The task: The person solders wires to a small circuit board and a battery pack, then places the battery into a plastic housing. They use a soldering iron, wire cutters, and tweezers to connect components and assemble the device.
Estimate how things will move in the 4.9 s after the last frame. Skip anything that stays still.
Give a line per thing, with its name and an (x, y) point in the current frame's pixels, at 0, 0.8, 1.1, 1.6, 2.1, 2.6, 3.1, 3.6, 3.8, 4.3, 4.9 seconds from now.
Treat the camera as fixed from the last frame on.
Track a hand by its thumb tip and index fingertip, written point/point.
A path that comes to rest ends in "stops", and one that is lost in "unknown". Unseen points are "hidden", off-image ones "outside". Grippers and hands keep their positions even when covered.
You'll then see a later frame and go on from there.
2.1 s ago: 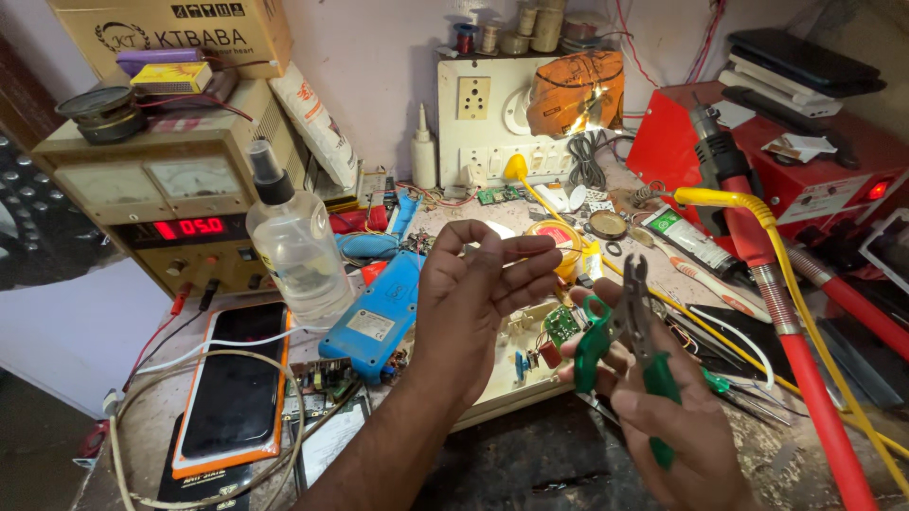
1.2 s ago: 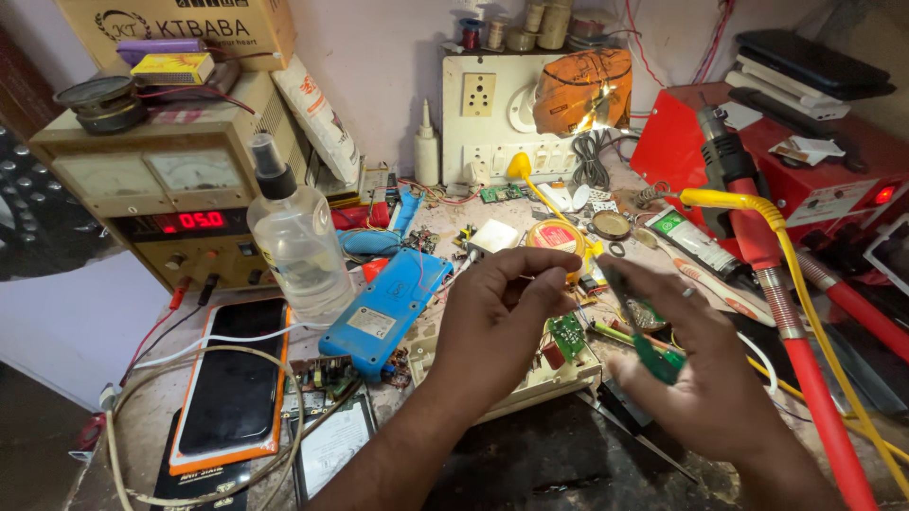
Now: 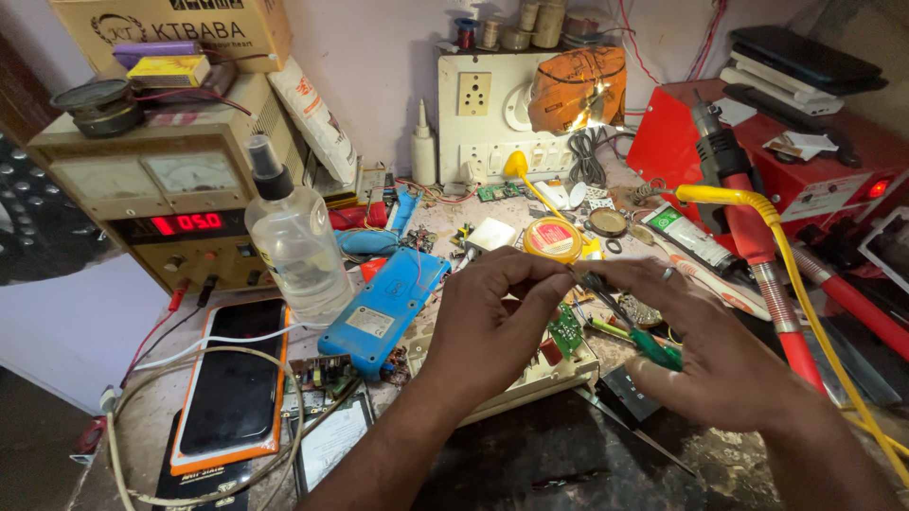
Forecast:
green-handled wire cutters: (625, 319) (636, 329) (637, 330) (643, 300) (626, 328) (626, 329) (633, 324) (619, 323) (618, 321) (611, 320) (653, 305)
left hand: (561, 280)/(568, 275) (571, 294)/(577, 293) (574, 297)/(583, 299) (558, 277)/(571, 271) (562, 283)/(567, 277) (562, 288)/(566, 283) (562, 276)/(565, 275) (559, 277)/(561, 275) (555, 277)/(561, 277) (555, 276)/(556, 276) (550, 276)/(550, 279)
right hand: (639, 367)/(599, 270) (655, 378)/(595, 272) (659, 376)/(605, 286) (644, 364)/(618, 262) (624, 369)/(601, 267) (632, 372)/(596, 275) (632, 364)/(613, 264) (613, 367)/(609, 275) (609, 364)/(610, 273) (602, 365)/(608, 275) (652, 348)/(615, 277)

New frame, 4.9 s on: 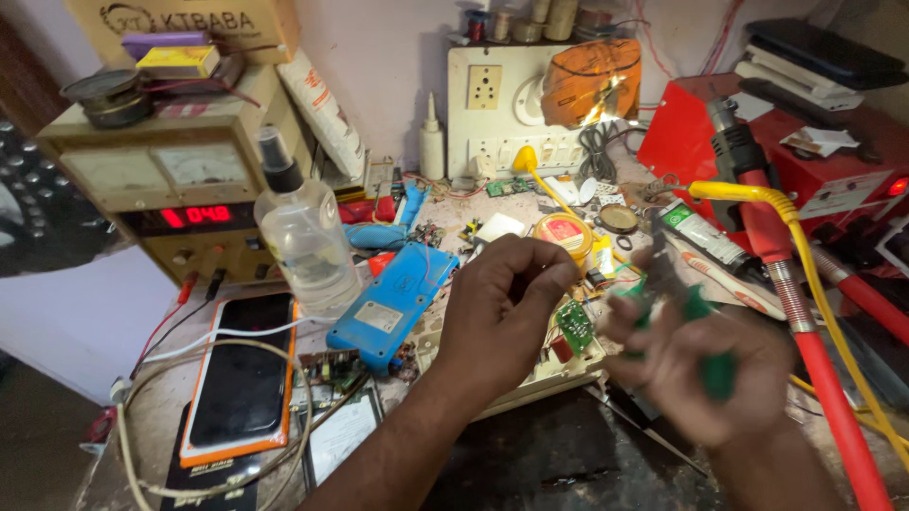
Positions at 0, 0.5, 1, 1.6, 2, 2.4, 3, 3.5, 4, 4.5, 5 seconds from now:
green-handled wire cutters: (670, 301) (660, 326) (698, 322) (678, 339) (648, 323) (610, 320) (613, 313) (598, 310) (700, 298) (722, 327) (745, 358)
short thin red wire: (571, 267) (566, 246) (574, 256) (596, 293) (571, 266) (572, 263) (570, 265) (559, 262) (558, 255) (535, 257) (558, 271)
left hand: (565, 270)/(565, 274) (553, 252)/(555, 243) (563, 263)/(555, 251) (583, 309)/(597, 281) (562, 272)/(571, 271) (562, 267)/(573, 270) (562, 269)/(571, 270) (555, 265)/(555, 268) (549, 262)/(553, 264) (529, 261)/(536, 257) (551, 273)/(548, 271)
right hand: (669, 345)/(631, 272) (632, 387)/(600, 283) (696, 378)/(610, 273) (688, 399)/(606, 298) (618, 370)/(619, 262) (598, 360)/(608, 267) (599, 359)/(613, 270) (590, 355)/(608, 272) (687, 324)/(719, 251) (685, 304)/(704, 256) (656, 318)/(648, 258)

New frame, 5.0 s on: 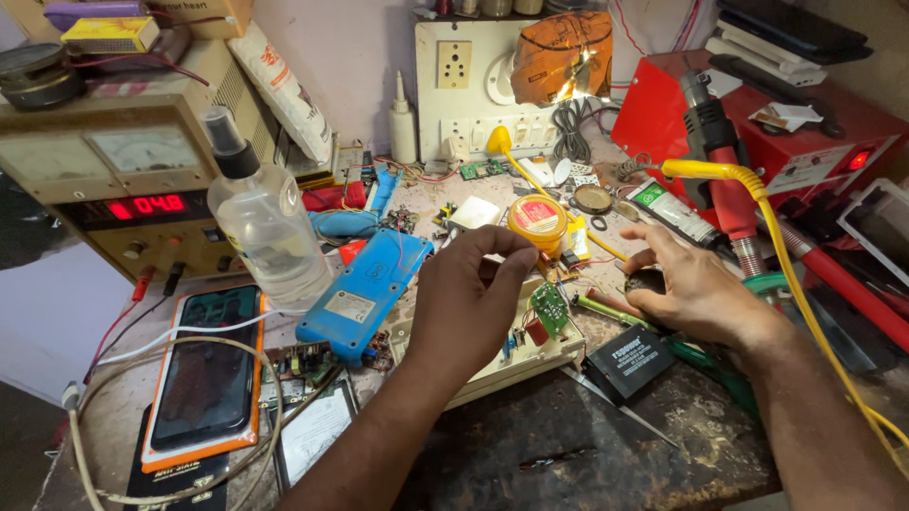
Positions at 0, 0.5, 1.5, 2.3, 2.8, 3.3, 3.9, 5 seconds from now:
round flux tin: (645, 285) (652, 286) (578, 262) (572, 283) (586, 271) (583, 275) (599, 253) (611, 273)
yellow soldering iron: (683, 168) (683, 168) (683, 168) (683, 168) (683, 168) (683, 168) (683, 168) (772, 225)
short thin red wire: (537, 253) (533, 250) (546, 245) (556, 254) (539, 221) (522, 223) (507, 217) (499, 210)
left hand: (529, 254)/(526, 253) (525, 251)/(524, 247) (540, 248)/(535, 249) (551, 260)/(544, 249) (519, 229)/(524, 223) (519, 230)/(517, 226) (507, 226)/(504, 223) (498, 224)/(499, 221)
right hand: (633, 296)/(625, 237) (648, 308)/(634, 255) (562, 311)/(607, 211) (557, 331)/(601, 222) (583, 310)/(597, 235) (606, 308)/(594, 238) (585, 283)/(603, 225) (809, 213)/(797, 215)

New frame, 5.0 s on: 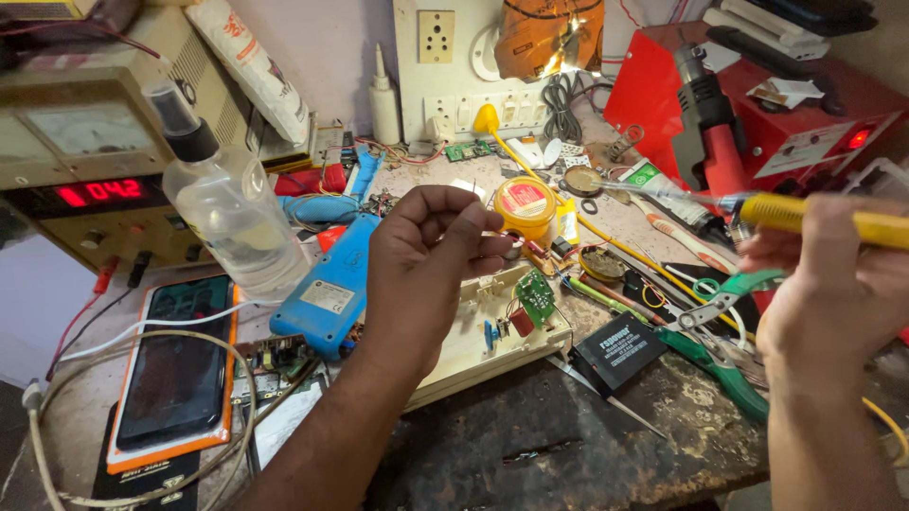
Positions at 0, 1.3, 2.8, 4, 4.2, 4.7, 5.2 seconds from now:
yellow soldering iron: (774, 212) (494, 177) (636, 290) (700, 302) (734, 336) (654, 287) (657, 286)
small green circuit board: (535, 295) (535, 295) (535, 295) (535, 295) (535, 295) (535, 295) (581, 338)
short thin red wire: (476, 196) (446, 222) (459, 201) (528, 270) (560, 298) (500, 290) (511, 320)
left hand: (474, 211)/(477, 208) (428, 197)/(432, 201) (459, 206)/(458, 206) (522, 259)/(525, 240) (553, 290)/(559, 279) (539, 307)/(524, 247) (543, 333)/(535, 243)
right hand: (814, 197)/(800, 199) (514, 243)/(484, 213) (657, 290)/(653, 279) (749, 317)/(729, 310) (772, 369)/(758, 339) (600, 360)/(644, 290) (596, 358)/(645, 292)

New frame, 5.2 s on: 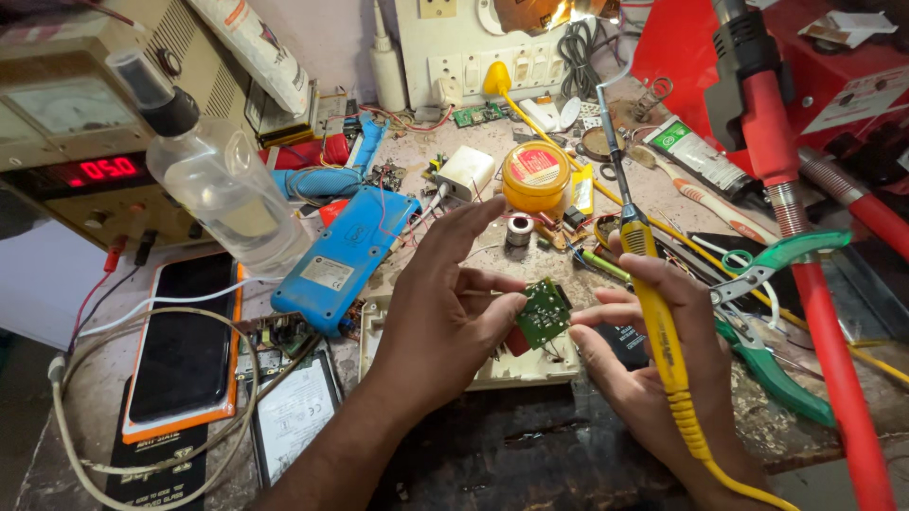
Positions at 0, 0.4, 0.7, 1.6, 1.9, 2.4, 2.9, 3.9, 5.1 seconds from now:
yellow soldering iron: (641, 251) (651, 243) (640, 252) (651, 225) (653, 230) (658, 227) (660, 230) (659, 231) (840, 279)
small green circuit board: (541, 312) (546, 309) (549, 300) (558, 299) (563, 301) (563, 299) (561, 303) (565, 304) (561, 279)
short thin red wire: (479, 291) (485, 288) (480, 287) hidden hidden hidden (525, 268) (549, 289) (546, 269)
left hand: (515, 305)/(505, 203) (516, 299)/(505, 203) (517, 287)/(492, 204) (522, 286)/(489, 210) (523, 288)/(492, 211) (520, 278)/(504, 213) (531, 279)/(534, 257) (537, 300)/(526, 284) (545, 276)/(537, 272)
right hand: (578, 333)/(633, 258) (590, 319)/(647, 246) (575, 335)/(639, 255) (592, 289)/(643, 212) (591, 287)/(645, 213) (594, 285)/(655, 208) (593, 292)/(654, 216) (596, 297)/(653, 223) (875, 313)/(862, 278)

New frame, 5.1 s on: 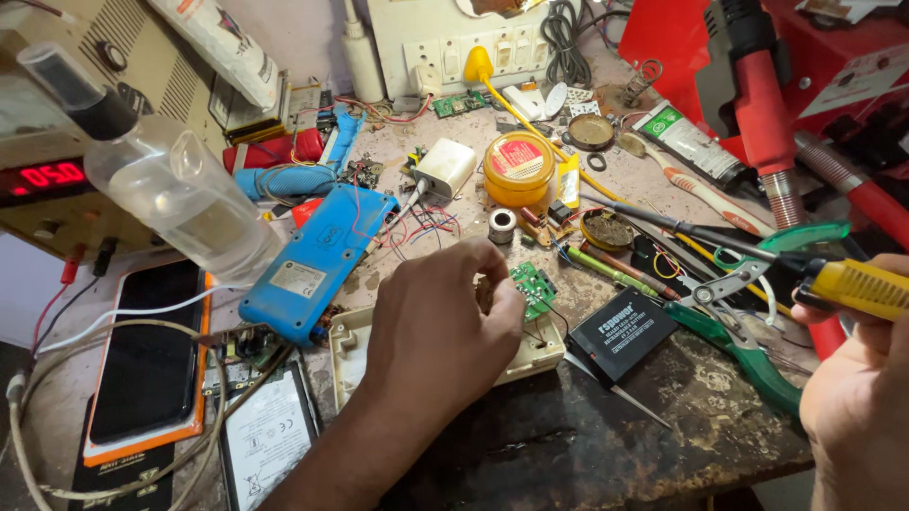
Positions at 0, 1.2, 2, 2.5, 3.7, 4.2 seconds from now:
yellow soldering iron: (838, 281) (734, 237) (737, 236) (756, 239) (812, 236) (631, 298)
small green circuit board: (533, 290) (533, 290) (533, 290) (533, 290) (533, 290) (531, 317)
left hand: (509, 286)/(503, 280) (511, 280)/(501, 280) (511, 281)/(500, 282) (511, 280)/(500, 281) (474, 328)/(503, 258) (523, 320)/(528, 294)
right hand: (877, 321)/(862, 279) (787, 221)/(783, 195) (786, 227)/(784, 203) (793, 233)/(791, 209) (814, 253)/(823, 227) (603, 413)/(610, 342)

